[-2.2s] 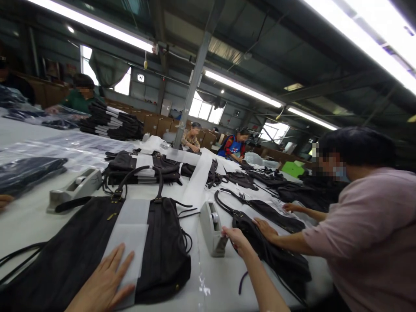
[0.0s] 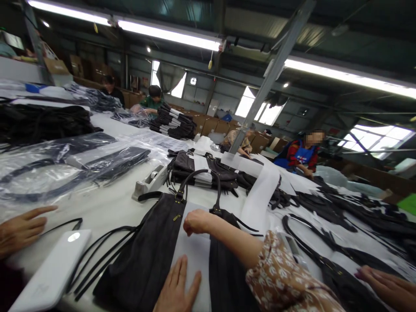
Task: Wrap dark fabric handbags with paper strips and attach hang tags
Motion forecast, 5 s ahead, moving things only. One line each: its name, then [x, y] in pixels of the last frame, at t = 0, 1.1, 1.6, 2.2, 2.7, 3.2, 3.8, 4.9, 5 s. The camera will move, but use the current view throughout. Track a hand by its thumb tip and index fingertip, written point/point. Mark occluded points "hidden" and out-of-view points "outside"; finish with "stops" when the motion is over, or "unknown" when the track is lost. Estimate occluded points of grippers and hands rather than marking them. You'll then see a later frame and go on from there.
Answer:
piece of clear tape: [188, 232] [184, 240] stops
piece of clear tape: hidden hidden hidden outside outside [254, 291] [199, 237] [203, 243] [203, 243]
left hand: outside/[200, 272] outside/[199, 281] outside/[199, 283] outside/[199, 284] outside/[199, 284] outside/[201, 280] outside/[201, 273] outside/[201, 278] outside/[199, 278]
right hand: [191, 234]/[190, 234] [291, 251]/[292, 252] [329, 300]/outside outside outside [255, 292]/[254, 295] [202, 237]/[202, 238] [218, 232]/[214, 217] [248, 227]/[240, 219]

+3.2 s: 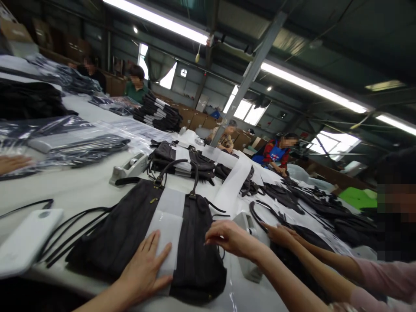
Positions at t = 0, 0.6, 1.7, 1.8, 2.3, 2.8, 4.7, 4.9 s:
dark handbag with white paper band: [156, 236] [156, 236] [156, 236] [156, 236] [159, 222] [159, 217] [152, 218] [151, 220]
piece of clear tape: [207, 242] [172, 212] [176, 217] [176, 217] hidden hidden hidden hidden
left hand: [169, 276]/[171, 244] [165, 273]/[171, 240] [167, 275]/[171, 243] [166, 274]/[170, 244] [211, 225]/[203, 212] [208, 206]/[207, 204] [203, 208]/[202, 203] [201, 205]/[199, 203]
right hand: [207, 241]/[207, 245] [175, 213]/[175, 213] [188, 206]/[187, 196] [212, 202]/[209, 197] [207, 256]/[199, 247] [205, 240]/[203, 227] [205, 205]/[203, 205] [207, 209]/[204, 205]

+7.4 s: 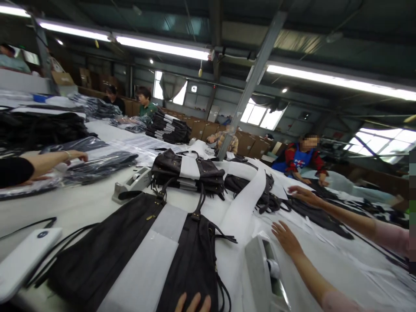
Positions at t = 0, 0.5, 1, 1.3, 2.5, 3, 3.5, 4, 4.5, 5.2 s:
dark handbag with white paper band: [146, 258] [133, 224] [133, 224] [130, 211] [145, 212] [148, 214] [150, 215] [142, 215] [135, 215] [134, 214]
right hand: [262, 244]/[243, 229] [175, 180]/[175, 178] [134, 215]/[137, 211] [136, 215]/[142, 211] [134, 216]/[138, 213] [133, 219]/[134, 215] stops

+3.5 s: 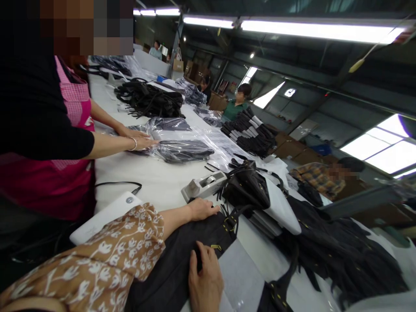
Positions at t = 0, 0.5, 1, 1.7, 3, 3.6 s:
dark handbag with white paper band: [224, 276] [220, 277] [217, 280] [216, 277] outside outside
left hand: [216, 214]/[217, 211] [185, 242]/[197, 225] [176, 223]/[180, 219] [142, 248]/[141, 246] unknown
right hand: [195, 253]/[197, 243] [194, 252]/[196, 242] [193, 251]/[196, 241] [194, 252]/[196, 243] outside outside

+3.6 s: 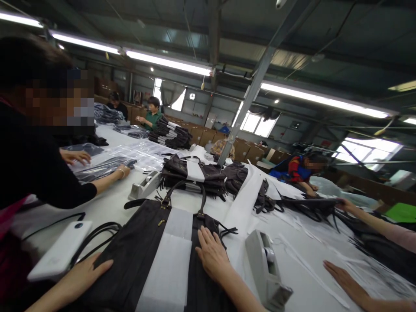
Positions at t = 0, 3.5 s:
dark handbag with white paper band: [166, 260] [181, 261]
left hand: [113, 256]/[114, 257] outside/[250, 311]

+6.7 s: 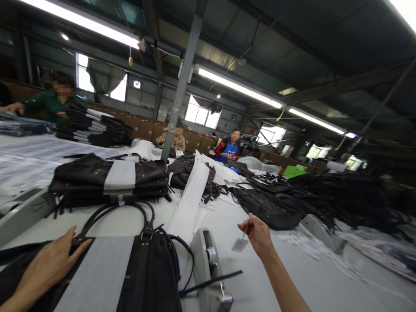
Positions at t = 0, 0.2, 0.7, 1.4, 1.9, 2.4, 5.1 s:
dark handbag with white paper band: [98, 276] [96, 282] [96, 288] [96, 255] [78, 257] [77, 257] [57, 247]
white hang tag with string: [240, 245] [258, 281] [149, 291] [75, 264] [73, 264] [73, 263] [69, 241]
left hand: [84, 241]/[78, 229] [88, 240]/[77, 228] [84, 235]/[76, 237] [77, 225]/[81, 228] [68, 227]/[82, 226] [73, 227]/[86, 223] [51, 208]/[60, 200]
right hand: [249, 213]/[248, 222] [244, 210]/[240, 217] [135, 236]/[143, 231] [87, 227]/[83, 233] [81, 224]/[79, 230] [83, 224]/[82, 231] [85, 230]/[70, 230]

